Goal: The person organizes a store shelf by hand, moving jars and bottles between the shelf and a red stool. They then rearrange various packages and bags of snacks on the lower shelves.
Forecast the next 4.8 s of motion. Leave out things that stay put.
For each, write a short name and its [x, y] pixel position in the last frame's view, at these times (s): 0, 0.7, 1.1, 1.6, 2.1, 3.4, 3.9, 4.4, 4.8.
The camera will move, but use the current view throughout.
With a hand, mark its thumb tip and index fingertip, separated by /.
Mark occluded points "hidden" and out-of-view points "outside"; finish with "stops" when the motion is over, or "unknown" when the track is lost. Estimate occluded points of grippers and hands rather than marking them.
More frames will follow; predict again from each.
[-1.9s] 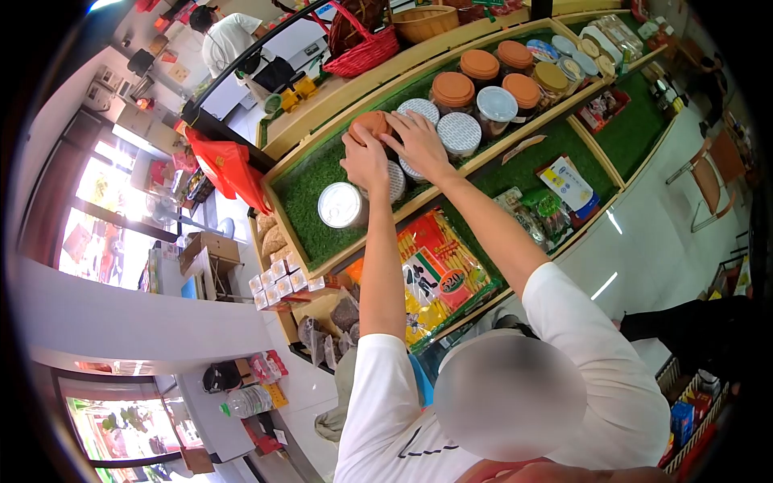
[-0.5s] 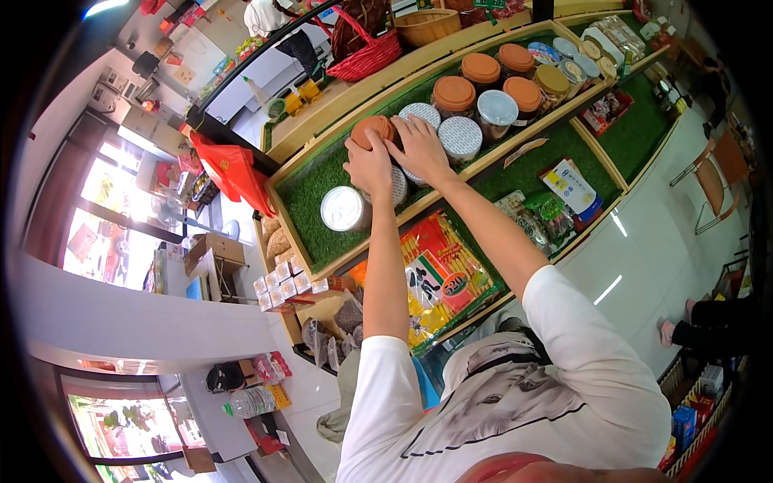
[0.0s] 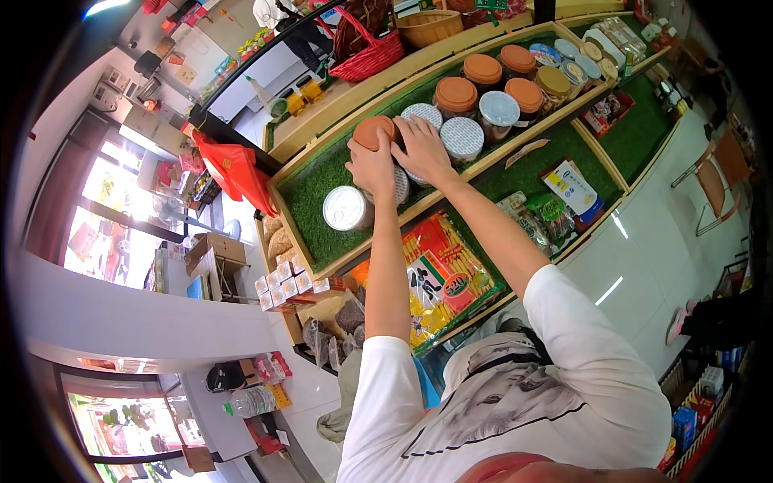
left hand: [382, 132]/[356, 141] [380, 130]/[356, 141] [372, 131]/[355, 141] [369, 131]/[355, 141] [384, 128]/[357, 143] [395, 131]/[357, 142] stops

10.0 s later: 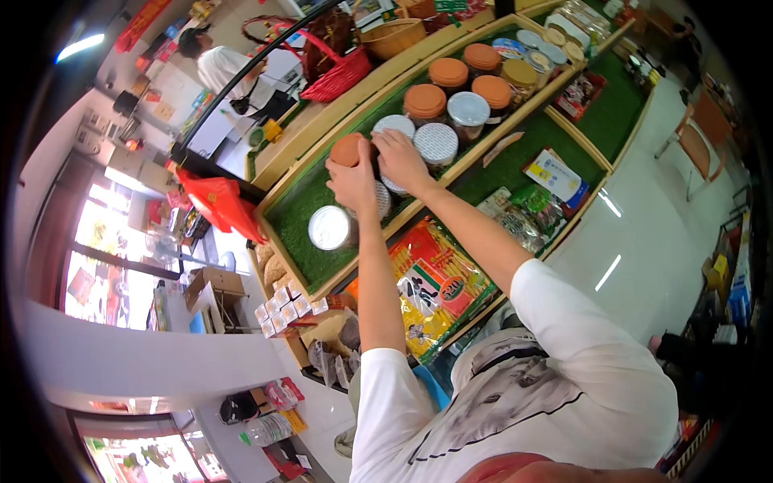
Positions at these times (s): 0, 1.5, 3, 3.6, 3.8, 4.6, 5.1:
white, yellow and blue snack pouch: [557, 178] [557, 178] [557, 178] [557, 171] [568, 174] [666, 170] [652, 133]
left hand: [366, 143]/[332, 162] [389, 141]/[367, 133] [566, 201]/[561, 206] [574, 182]/[565, 181] [587, 188]/[575, 184] [670, 180]/[666, 177] [657, 138]/[652, 134]
right hand: [383, 155]/[376, 137] [606, 364]/[605, 364] [612, 215]/[613, 215] [578, 184]/[581, 184] [593, 189]/[590, 193] [680, 185]/[677, 189] [665, 145]/[665, 148]

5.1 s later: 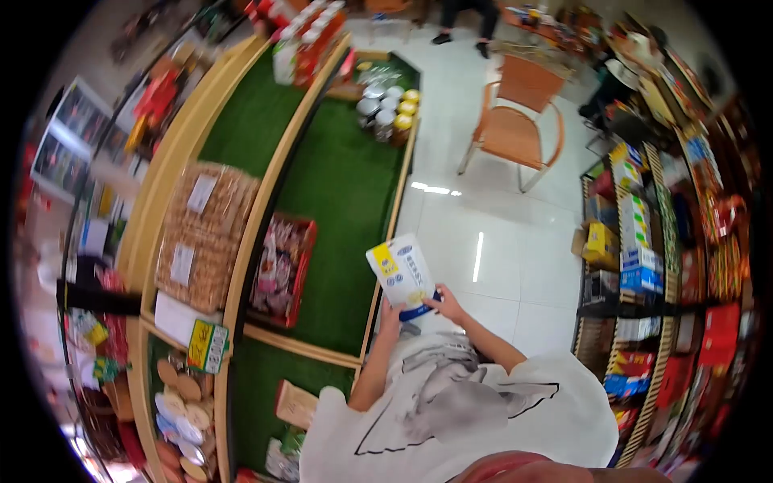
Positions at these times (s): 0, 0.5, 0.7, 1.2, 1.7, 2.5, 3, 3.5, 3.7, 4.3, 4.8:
white, yellow and blue snack pouch: [402, 275] [358, 261] [359, 235] [362, 171] [369, 158] stops
left hand: [404, 304]/[397, 291] [366, 279]/[362, 275] [366, 248]/[363, 247] [376, 177]/[369, 183] [385, 167]/[373, 170] [378, 261]/[371, 261] [422, 352]/[419, 353] [455, 391]/[455, 389] [423, 409]/[423, 405] [325, 430]/[317, 434] [316, 425]/[307, 433]
right hand: [424, 302]/[432, 288] [385, 268]/[391, 256] [386, 240]/[389, 228] [387, 164]/[385, 153] [393, 158]/[390, 145] [396, 176]/[391, 159] [383, 292]/[376, 287] [371, 350]/[364, 342] [358, 360]/[358, 346] [330, 384]/[335, 375] [322, 414]/[322, 406]

